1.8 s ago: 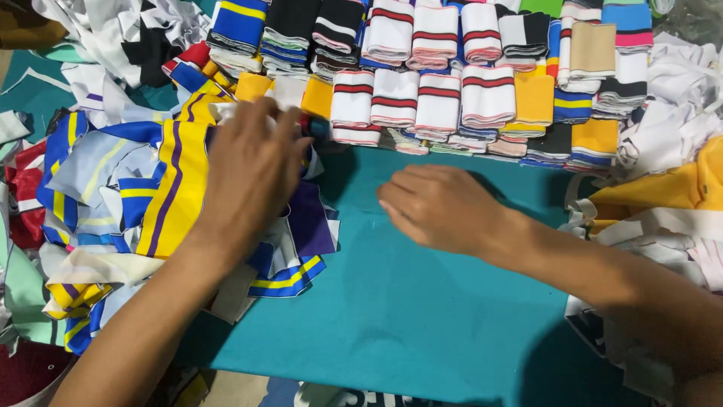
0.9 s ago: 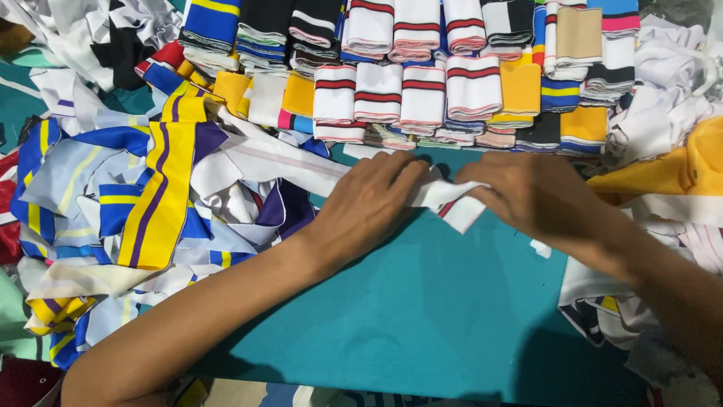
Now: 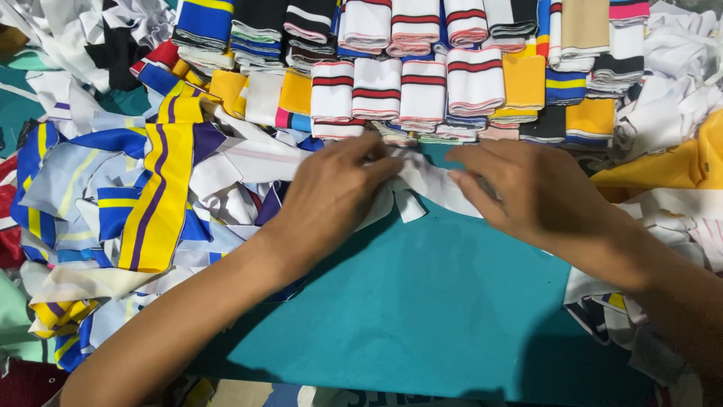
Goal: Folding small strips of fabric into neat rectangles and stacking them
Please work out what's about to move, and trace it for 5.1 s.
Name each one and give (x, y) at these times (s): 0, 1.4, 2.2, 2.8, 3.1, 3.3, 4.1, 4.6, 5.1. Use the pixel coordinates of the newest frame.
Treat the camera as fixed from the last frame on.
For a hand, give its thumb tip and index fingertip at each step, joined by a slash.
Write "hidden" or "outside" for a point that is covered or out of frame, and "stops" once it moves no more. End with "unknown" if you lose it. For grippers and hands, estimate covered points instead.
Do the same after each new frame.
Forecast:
white fabric strip with red stripe: (446, 190) (485, 207) (481, 209) (484, 206) (487, 201) (478, 202) (422, 254) (420, 254) (421, 249)
crumpled white fabric scrap: (390, 201) (353, 156) (228, 111) (214, 107) stops
left hand: (386, 173)/(400, 162) (311, 194)/(352, 171) (224, 100)/(192, 86) (440, 225)/(441, 208) (431, 176)/(422, 176) (428, 184)/(448, 171) (445, 227)/(449, 192) (445, 229)/(450, 193) (442, 198)/(427, 183)
right hand: (456, 179)/(448, 160) (509, 179)/(527, 199) (485, 185)/(503, 188) (474, 193)/(469, 162) (500, 250)/(512, 186) (496, 237)/(489, 223) (487, 277)/(453, 250) (467, 176)/(470, 161) (464, 171)/(464, 163)

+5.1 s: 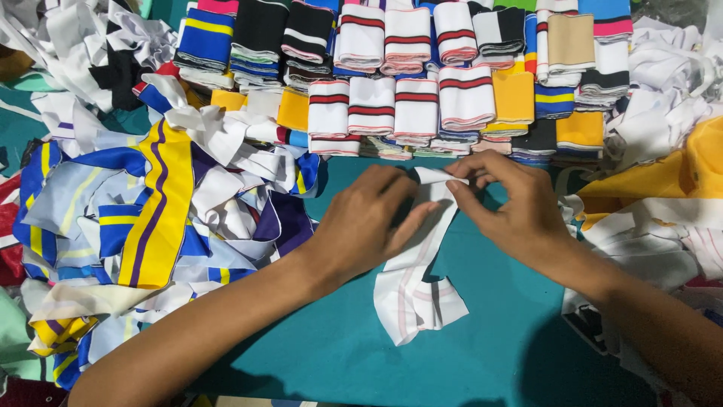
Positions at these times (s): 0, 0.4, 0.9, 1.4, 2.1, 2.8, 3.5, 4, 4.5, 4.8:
white fabric strip with red stripe: (413, 260) (418, 249) (416, 244) (416, 242) (412, 252) stops
left hand: (432, 210)/(418, 195) (442, 196)/(438, 191) (426, 173)/(422, 156) (430, 173)/(435, 156) (410, 177)/(429, 168) (427, 182)/(429, 166) (428, 181)/(431, 167) (428, 180)/(428, 167) (433, 185)/(431, 166) (433, 181)/(434, 172)
right hand: (454, 183)/(454, 175) (450, 180)/(455, 155) (449, 173)/(450, 162) (443, 178)/(445, 164) (458, 188)/(441, 191) (449, 180)/(444, 175) (452, 178)/(443, 175) (456, 171)/(445, 175) (462, 164)/(451, 174) (460, 166)/(452, 173)

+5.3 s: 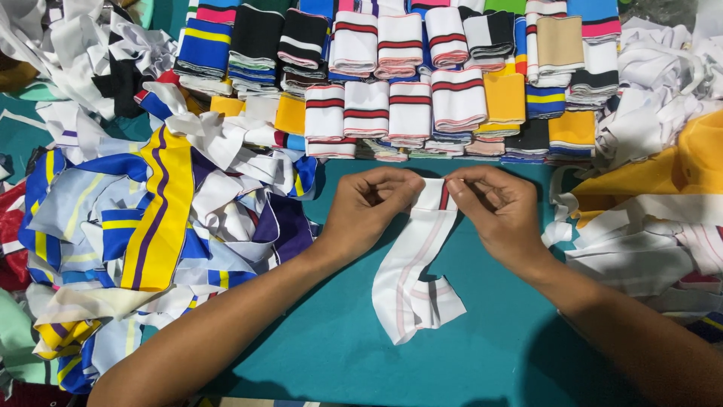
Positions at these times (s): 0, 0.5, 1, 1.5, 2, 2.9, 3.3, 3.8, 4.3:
white fabric strip with red stripe: (411, 256) (411, 248) (420, 241) (419, 241) (419, 239) (417, 246) (420, 243) (420, 233) (422, 233)
left hand: (420, 184)/(424, 177) (411, 175)/(414, 167) (423, 191)/(428, 174) (426, 186)/(431, 171) (421, 181)/(425, 168) (410, 191)/(427, 185) (427, 204)/(422, 151) (425, 190)/(428, 175) (425, 192)/(429, 180)
right hand: (452, 180)/(445, 179) (444, 187)/(444, 181) (459, 180)/(456, 170) (456, 183)/(447, 172) (448, 182)/(443, 173) (462, 189)/(448, 190) (447, 196)/(450, 180) (450, 188)/(441, 171) (449, 184)/(442, 178)

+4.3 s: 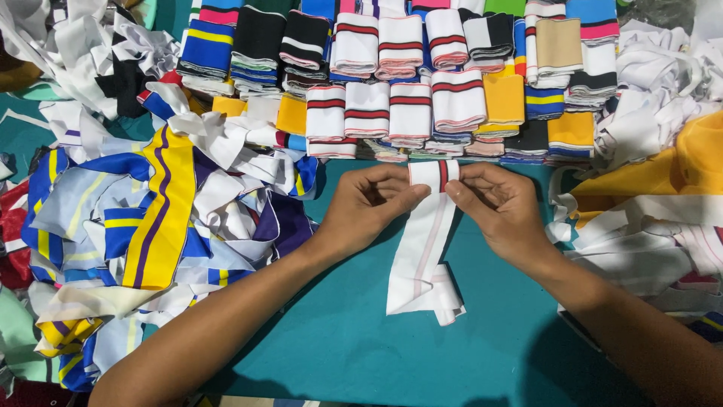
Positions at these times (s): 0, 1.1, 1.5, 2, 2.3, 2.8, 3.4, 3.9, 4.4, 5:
white fabric strip with red stripe: (423, 232) (422, 232) (420, 238) (420, 228) (422, 226) stops
left hand: (426, 191)/(429, 179) (410, 189)/(422, 174) (405, 187)/(422, 178) (420, 191)/(422, 174) (416, 188)/(421, 170) (420, 188)/(423, 169) (420, 186)/(425, 170) (404, 182)/(423, 174) (419, 196)/(424, 171) (417, 184)/(421, 172)
right hand: (449, 183)/(442, 177) (451, 182)/(443, 172) (462, 188)/(440, 184) (463, 186)/(444, 166) (443, 191)/(439, 182) (442, 192)/(436, 185) (445, 187)/(439, 177) (465, 187)/(441, 183) (460, 186)/(445, 152) (441, 196)/(433, 192)

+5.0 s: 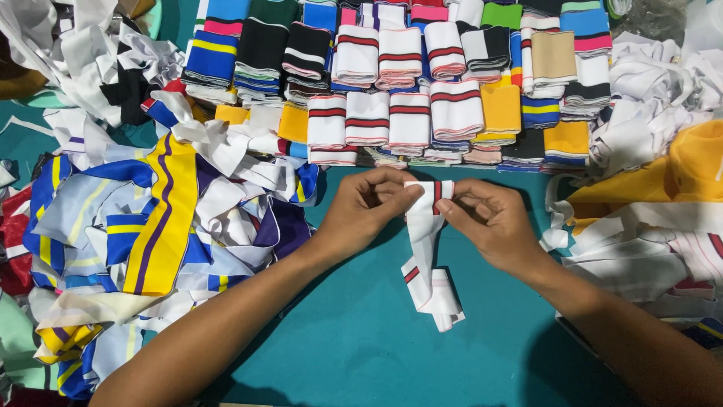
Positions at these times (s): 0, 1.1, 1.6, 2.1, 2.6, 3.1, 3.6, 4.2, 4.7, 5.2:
white fabric strip with red stripe: (425, 230) (429, 224) (428, 232) (429, 226) (431, 219) (429, 219) (427, 226) (431, 217) (433, 213) (432, 220)
left hand: (417, 192)/(421, 181) (423, 196)/(426, 181) (411, 194)/(423, 188) (423, 205)/(428, 185) (428, 203)/(430, 183) (414, 195)/(419, 179) (424, 205)/(427, 178) (423, 205)/(425, 179) (426, 202)/(431, 184) (408, 198)/(424, 188)
right hand: (441, 204)/(434, 201) (448, 192)/(444, 180) (455, 191)/(445, 188) (461, 192)/(446, 185) (444, 193)/(439, 185) (451, 192)/(444, 179) (443, 200)/(443, 184) (445, 195)/(440, 190) (446, 193)/(439, 189) (467, 189)/(447, 184)

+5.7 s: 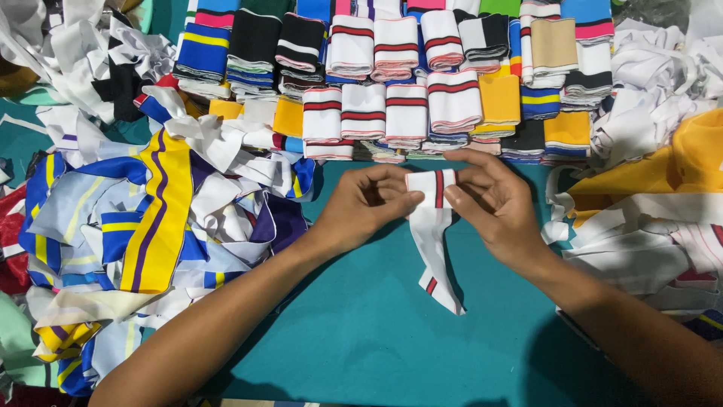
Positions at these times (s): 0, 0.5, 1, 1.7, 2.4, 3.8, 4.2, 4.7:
white fabric strip with red stripe: (429, 209) (433, 199) (429, 211) (426, 202) (431, 195) (432, 189) (430, 185) (431, 198)
left hand: (420, 199)/(426, 182) (425, 200)/(430, 179) (404, 187)/(420, 180) (414, 191)/(419, 170) (418, 193)/(422, 172) (421, 198)/(426, 178) (415, 188)/(423, 170) (406, 190)/(420, 178)
right hand: (447, 190)/(444, 159) (444, 185)/(441, 173) (463, 183)/(447, 179) (442, 191)/(432, 178) (447, 181)/(439, 168) (441, 184)/(435, 178) (443, 184)/(436, 168) (458, 182)/(441, 173)

